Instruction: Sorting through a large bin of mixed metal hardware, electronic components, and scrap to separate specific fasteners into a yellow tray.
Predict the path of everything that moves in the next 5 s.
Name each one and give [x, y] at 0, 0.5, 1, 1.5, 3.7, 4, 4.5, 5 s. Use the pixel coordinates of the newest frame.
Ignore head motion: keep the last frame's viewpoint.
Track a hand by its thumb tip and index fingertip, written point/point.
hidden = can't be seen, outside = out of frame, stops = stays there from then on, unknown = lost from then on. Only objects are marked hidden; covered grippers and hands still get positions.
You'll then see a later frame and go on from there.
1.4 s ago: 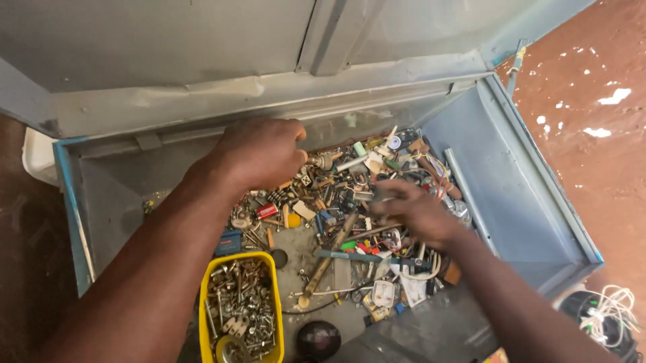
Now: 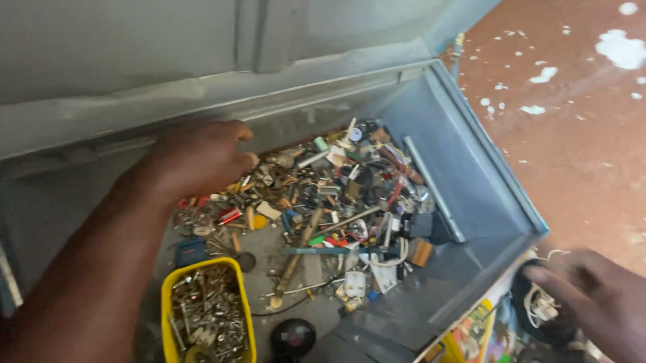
red battery: [230, 215] [230, 215] [230, 215] [230, 215] [230, 215] [230, 215] [253, 199] [306, 186]
left hand: [252, 159]/[246, 137] [250, 151]/[248, 135] [252, 153]/[250, 138] [249, 159]/[247, 144] [223, 144]/[227, 143] [231, 133]/[230, 140] [228, 129]/[233, 139] [224, 132]/[232, 140]
right hand: [532, 267]/[550, 279] [329, 201]/[328, 190] [347, 183]/[343, 185] [623, 324]/[613, 305] unknown

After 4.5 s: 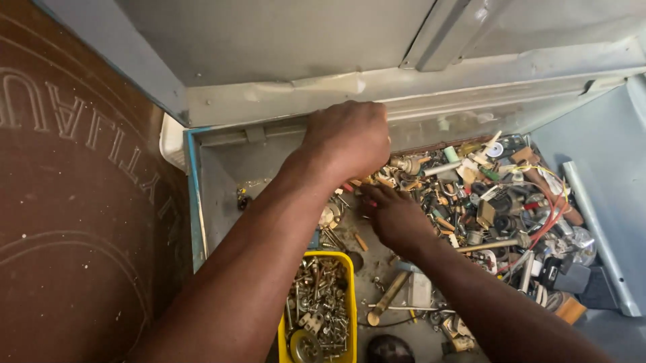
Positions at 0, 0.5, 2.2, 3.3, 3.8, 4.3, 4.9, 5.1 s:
red battery: [371, 203] [430, 201] hidden hidden hidden hidden hidden hidden
left hand: [382, 131]/[379, 140] [379, 133]/[377, 142] [337, 150]/[355, 129] [388, 133]/[382, 141] [386, 134]/[380, 150] [381, 134]/[381, 144] [384, 131]/[384, 142] [386, 131]/[384, 143]
right hand: [368, 216]/[363, 212] [423, 210]/[426, 195] outside [387, 200]/[381, 194] [435, 210]/[439, 206] [405, 211]/[407, 202] [412, 188]/[402, 180] [391, 187]/[378, 191]

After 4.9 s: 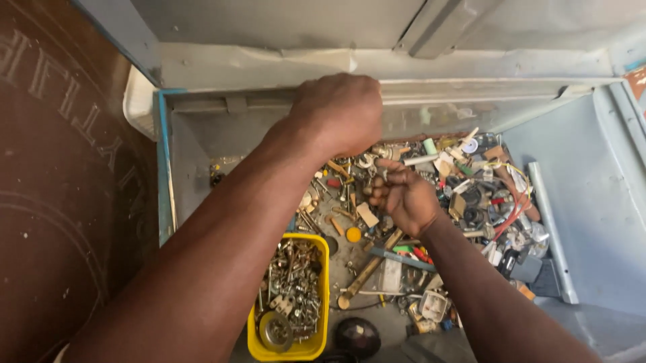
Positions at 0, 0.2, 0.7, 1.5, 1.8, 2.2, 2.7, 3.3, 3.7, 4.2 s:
long metal screw: hidden hidden hidden hidden hidden hidden [337, 205] [317, 222] hidden hidden
left hand: [367, 109]/[365, 122] [369, 110]/[366, 124] [368, 113]/[364, 124] [359, 118]/[362, 121] [360, 116]/[363, 113] [358, 119]/[365, 115] [364, 118]/[365, 113] [361, 121]/[368, 116] stops
right hand: [388, 174]/[379, 165] [368, 172]/[355, 175] [352, 183]/[350, 186] [313, 234]/[307, 243] [320, 223]/[314, 211] [312, 218]/[321, 219] [343, 198]/[342, 202] [324, 221]/[307, 226] [324, 214]/[328, 225] [321, 224]/[331, 234]

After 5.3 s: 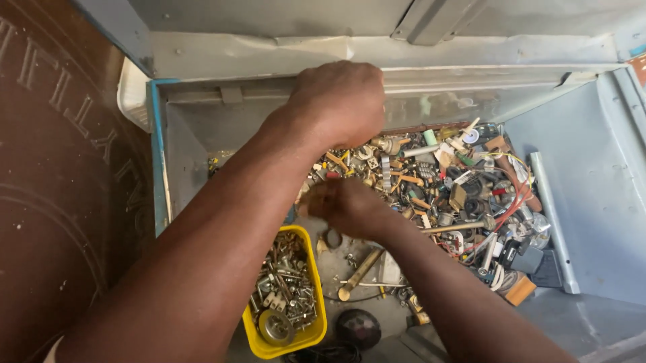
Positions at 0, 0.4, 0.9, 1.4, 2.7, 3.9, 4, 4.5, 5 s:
small blue box component: [290, 215] [322, 200] [360, 182] [367, 164] stops
left hand: [355, 109]/[364, 103] [353, 111]/[363, 111] [372, 105]/[365, 117] [371, 106]/[365, 117] [365, 111]/[361, 112] [365, 107]/[365, 105] [360, 108]/[366, 103] [357, 108]/[364, 104] [354, 110]/[362, 110]
right hand: [313, 211]/[304, 217] [287, 213]/[293, 205] [353, 185]/[358, 183] [322, 224]/[321, 213] [327, 240]/[333, 241] [325, 302]/[327, 304] [324, 250]/[339, 263] [307, 212]/[318, 227] [288, 213]/[287, 209]

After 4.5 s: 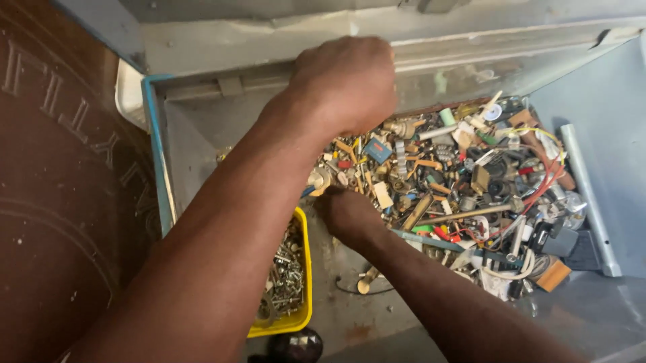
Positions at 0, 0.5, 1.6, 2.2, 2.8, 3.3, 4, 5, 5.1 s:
round beige disc: [317, 182] [317, 182] [317, 182] [317, 182] hidden hidden [373, 181] [433, 171] [433, 171]
left hand: [364, 89]/[372, 85] [361, 92]/[370, 91] [369, 89]/[372, 86] [362, 90]/[374, 84] [366, 88]/[374, 82] [367, 92]/[375, 85] [377, 86]/[376, 98] [371, 76]/[371, 91] [373, 78]/[371, 86]
right hand: [320, 204]/[333, 218] [300, 206]/[299, 202] [310, 215]/[298, 214] [320, 213]/[335, 227] [302, 207]/[296, 200] [315, 196]/[315, 169] [394, 183]/[393, 170] [315, 167]/[322, 172] [314, 167]/[322, 172]

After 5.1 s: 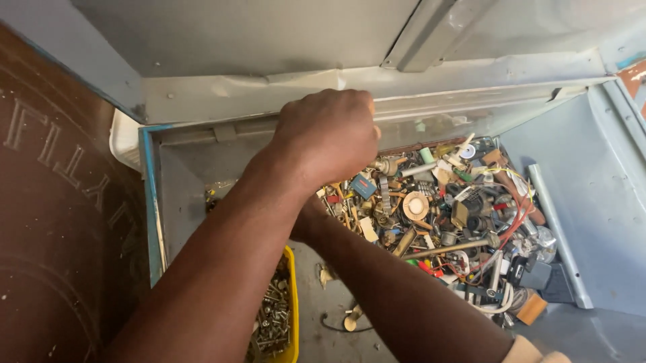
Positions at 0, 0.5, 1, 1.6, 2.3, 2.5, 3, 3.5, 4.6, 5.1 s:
large blue-grey metal trunk: [384, 216] [384, 216] [384, 216] [384, 216] [387, 240] [382, 244] [553, 337] [445, 285] [454, 340] [422, 330]
small blue box component: [362, 186] [382, 187] hidden hidden [396, 231] stops
left hand: [362, 130]/[359, 134] [367, 131]/[362, 133] [368, 124]/[362, 142] [360, 134]/[358, 144] [364, 157]/[356, 141] [357, 155]/[346, 135] unknown
right hand: [303, 200]/[311, 205] [335, 217]/[339, 208] [353, 192]/[359, 166] [392, 236]/[385, 229] [536, 357]/outside outside [563, 339]/outside [567, 349]/outside outside outside

